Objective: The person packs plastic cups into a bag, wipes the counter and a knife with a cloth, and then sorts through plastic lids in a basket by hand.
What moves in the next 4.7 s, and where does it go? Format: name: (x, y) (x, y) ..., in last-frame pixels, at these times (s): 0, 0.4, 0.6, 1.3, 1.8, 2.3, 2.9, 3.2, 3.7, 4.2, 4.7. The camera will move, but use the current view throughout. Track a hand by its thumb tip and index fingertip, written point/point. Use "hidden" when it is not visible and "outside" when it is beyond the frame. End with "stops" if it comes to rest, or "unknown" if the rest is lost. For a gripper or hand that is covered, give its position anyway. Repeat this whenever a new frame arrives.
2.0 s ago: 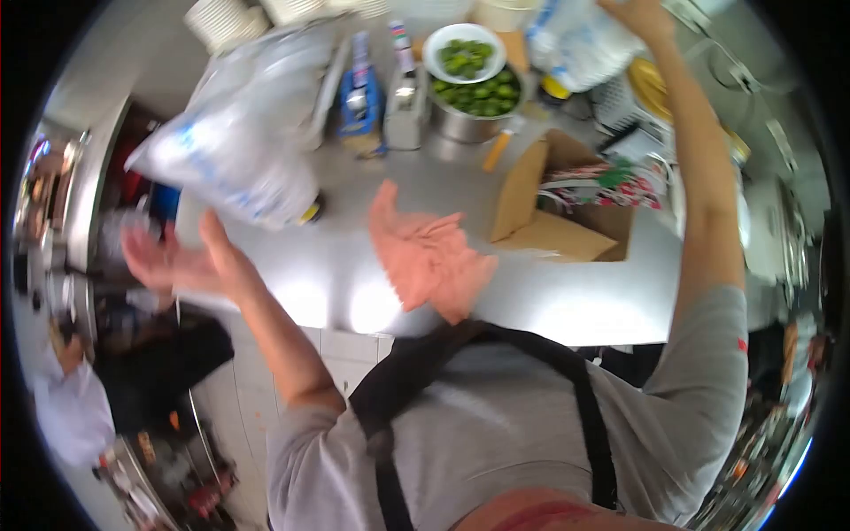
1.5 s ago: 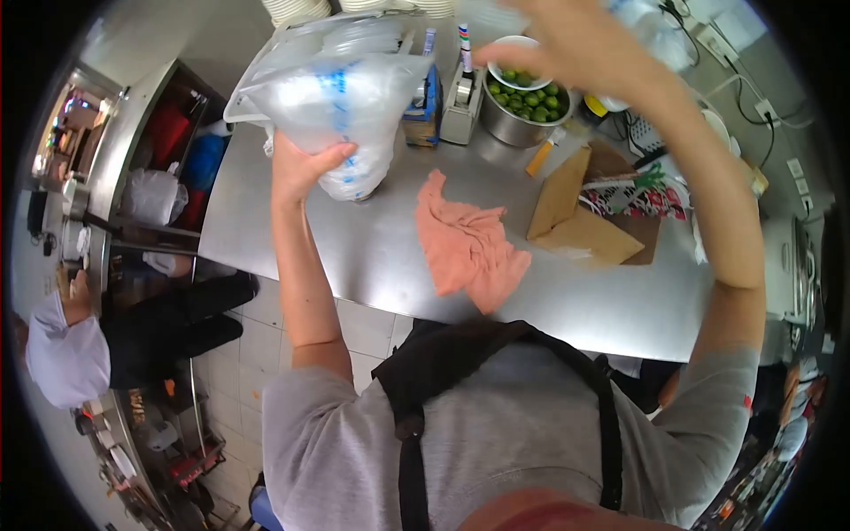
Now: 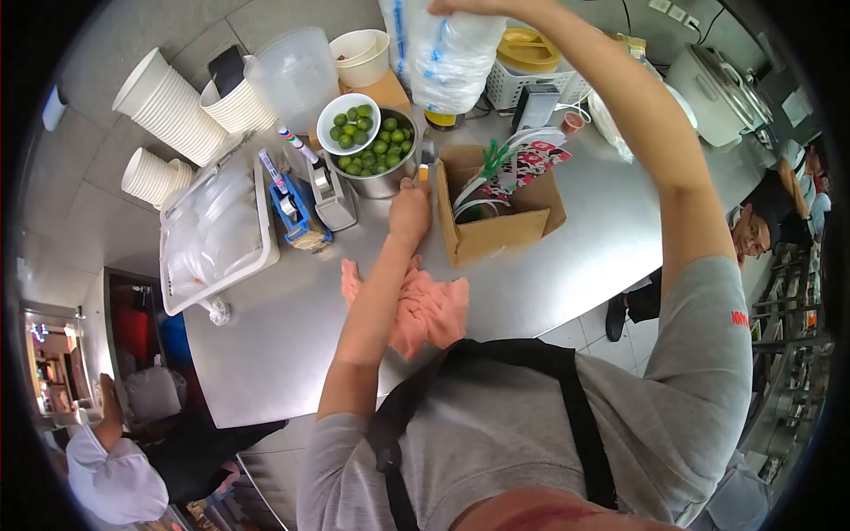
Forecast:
clear plastic bag of cups with blue print: (466, 62) (466, 62) (466, 62) (466, 62) (466, 62) (474, 42) (469, 43) (471, 52) stops
clear plastic bag of cups with blue print: (450, 56) (429, 70) (423, 71) (424, 59) (428, 45) (425, 42) (414, 37) (417, 53) stops
open cardboard box of printed fans: (498, 202) (498, 202) (498, 202) (498, 202) (498, 202) (498, 202) (498, 202) (498, 202) (498, 202) (475, 151) (468, 144)
knife with orange handle: (425, 165) (423, 187) (428, 177) (428, 177) (428, 177) (428, 177) (428, 177) (428, 177) (425, 203) (409, 232) (406, 223)
left hand: (423, 194)/(424, 188) (420, 216)/(421, 206) (450, 242)/(443, 217) (436, 188)/(408, 149) (457, 87)/(418, 75) (446, 74)/(411, 67) (422, 66)/(406, 59) (423, 145)/(421, 130) (414, 230)/(409, 214) (395, 263)/(387, 253) (390, 255)/(382, 248)
right hand: (445, 10)/outside (412, 19)/(419, 15) (407, 16)/(414, 13) (392, 17)/(418, 9) (452, 10)/outside (468, 7)/outside (470, 5)/outside (575, 99)/(578, 89) (502, 260)/(497, 267) (485, 197)/(477, 199) (416, 321)/(406, 308)

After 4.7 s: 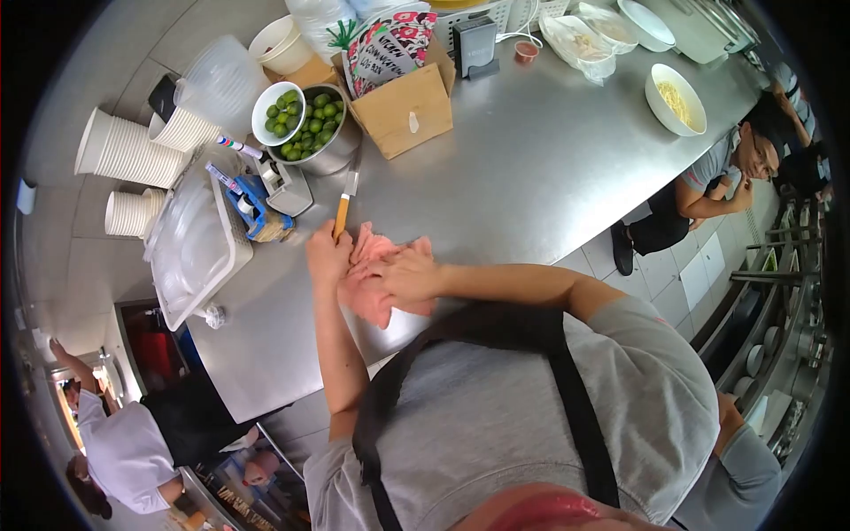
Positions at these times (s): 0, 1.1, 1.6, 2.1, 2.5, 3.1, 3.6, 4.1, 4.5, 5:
pink cloth: (382, 276) (421, 217) (428, 210) (438, 203) (494, 144) (334, 323) (500, 150) (567, 128) (377, 298) (525, 104)
knife with orange handle: (345, 196) (402, 226) (421, 222) (444, 236) (322, 269) (282, 330) (291, 363) (328, 339) (338, 276) (355, 229)
left hand: (345, 229)/(339, 223) (395, 260)/(409, 254) (416, 256)/(418, 251) (436, 267)/(436, 264) (332, 305)/(341, 299) (290, 360)/(299, 350) (300, 390)/(306, 379) (325, 372)/(329, 364) (335, 309)/(331, 295) (368, 261)/(352, 246)
right hand: (381, 290)/(370, 279) (449, 182)/(424, 193) (436, 206)/(430, 196) (452, 177)/(450, 170) (484, 139)/(486, 131) (320, 343)/(314, 339) (490, 155)/(490, 149) (554, 132)/(564, 117) (400, 292)/(390, 268) (524, 104)/(525, 95)

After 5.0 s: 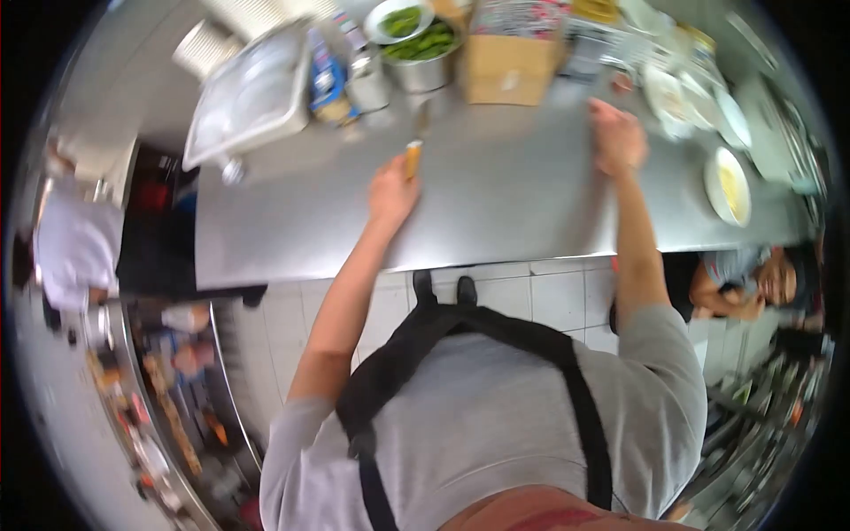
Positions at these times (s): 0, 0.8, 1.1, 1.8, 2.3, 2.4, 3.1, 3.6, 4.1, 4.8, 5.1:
pink cloth: (606, 119) (325, 199) (320, 165) (281, 145) (290, 209) (326, 224) (378, 214) (519, 161) (412, 95) (398, 150) (434, 119)
knife with orange handle: (416, 142) (427, 132) (427, 132) (427, 132) (427, 132) (427, 132) (427, 132) (415, 141) (341, 186) (359, 193) (322, 187)
small knotted clear plastic bag: (232, 170) (232, 170) (232, 170) (232, 170) (232, 170) (235, 176) (340, 136) (337, 143) stops
left hand: (414, 173)/(407, 153) (243, 168)/(226, 156) (198, 148)/(213, 148) (205, 134)/(226, 139) (215, 154)/(227, 149) (231, 171)/(233, 158) (348, 155)/(344, 119) (404, 164)/(404, 138) (326, 208)/(330, 189) (340, 206)/(343, 189) (305, 199)/(322, 198)
right hand: (606, 115)/(609, 110) (330, 197)/(329, 186) (308, 169)/(323, 159) (292, 169)/(285, 143) (310, 220)/(296, 213) (339, 241)/(325, 232) (385, 233)/(381, 218) (518, 164)/(521, 158) (412, 104)/(416, 92) (405, 155)/(394, 150) (430, 128)/(428, 120)

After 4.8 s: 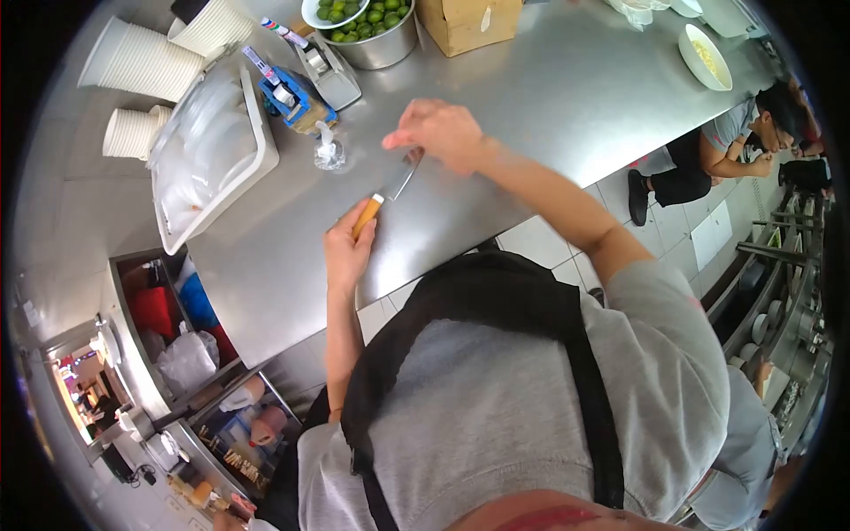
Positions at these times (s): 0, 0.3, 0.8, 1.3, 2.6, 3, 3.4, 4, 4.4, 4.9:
pink cloth: (405, 133) (428, 87) (398, 187) (437, 104) (359, 184) (340, 310) (532, 181) (512, 127) (517, 139) (517, 139)
knife with orange handle: (381, 195) (340, 206) (365, 152) (380, 203) (270, 342) (267, 336) (301, 284) (375, 275) (293, 380) (232, 411)
left hand: (369, 217)/(362, 198) (330, 227)/(346, 218) (348, 195)/(367, 195) (372, 227)/(393, 230) (281, 359)/(288, 341) (275, 354)/(284, 339) (305, 308)/(317, 295) (370, 305)/(382, 308) (304, 400)/(300, 393) (235, 421)/(236, 417)
right hand: (416, 134)/(401, 134) (426, 96)/(419, 90) (383, 155)/(371, 158) (426, 79)/(439, 82) (365, 213)/(353, 203) (351, 327)/(335, 320) (555, 196)/(544, 183) (460, 174)/(454, 146) (344, 368)/(337, 360) (258, 343)/(242, 328)

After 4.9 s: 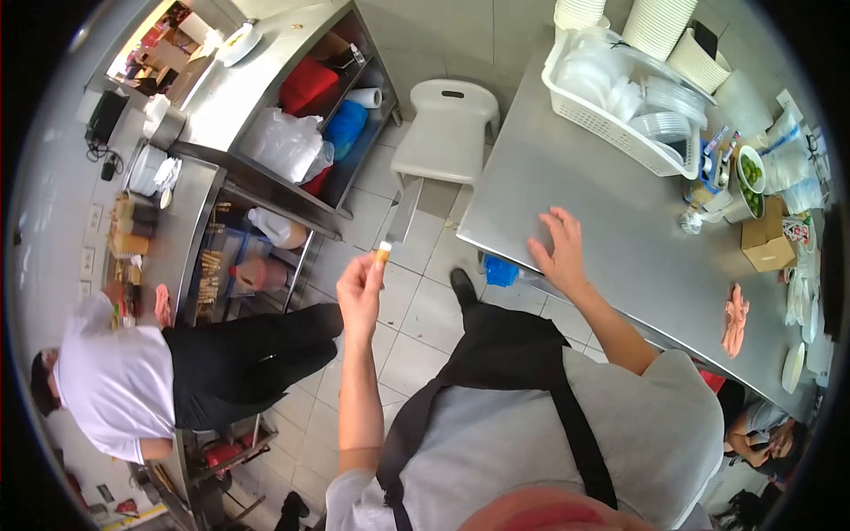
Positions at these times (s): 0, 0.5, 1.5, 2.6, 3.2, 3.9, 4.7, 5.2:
knife with orange handle: (386, 243) (341, 90) hidden hidden hidden hidden hidden hidden
left hand: (380, 257)/(378, 253) (330, 106)/(329, 102) (342, 42)/(341, 46) (394, 71)/(393, 64) (519, 158)/(530, 157) (645, 330)/(645, 340) (687, 304)/(691, 303) (658, 354)/(663, 337)
right hand: (532, 238)/(545, 212) (486, 124)/(501, 106) (493, 125)/(511, 102) (499, 128)/(512, 100) (513, 361)/(540, 374) (549, 412)/(565, 414) (741, 336)/(749, 329) (739, 315)/(743, 308)

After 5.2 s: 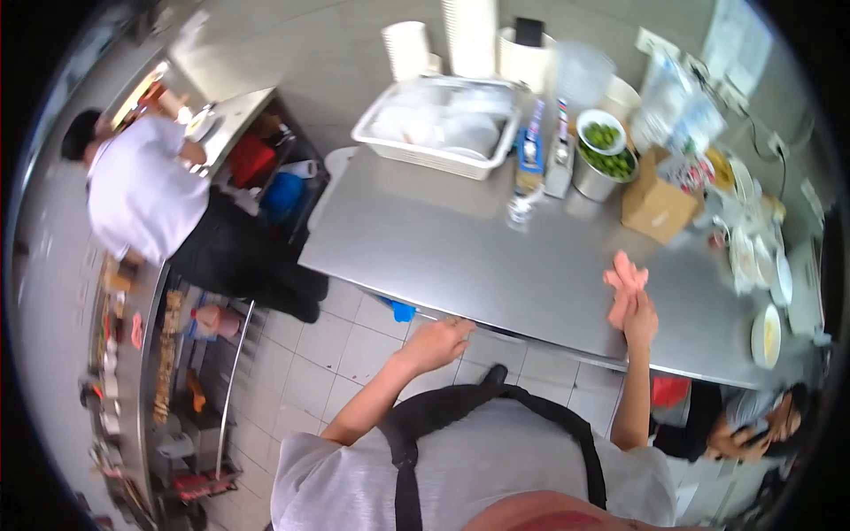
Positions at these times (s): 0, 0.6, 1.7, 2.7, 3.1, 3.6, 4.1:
left hand: (465, 339)/(471, 322) (347, 434)/(346, 429) (207, 400)/(209, 398) (136, 338)/(126, 335) (135, 338)/(128, 338) unknown
right hand: (632, 294)/(637, 285) (493, 306)/(512, 288) (436, 264)/(460, 271) (145, 223)/(147, 225) (138, 184)/(138, 183) (138, 187)/(142, 181) (135, 190)/(136, 188)

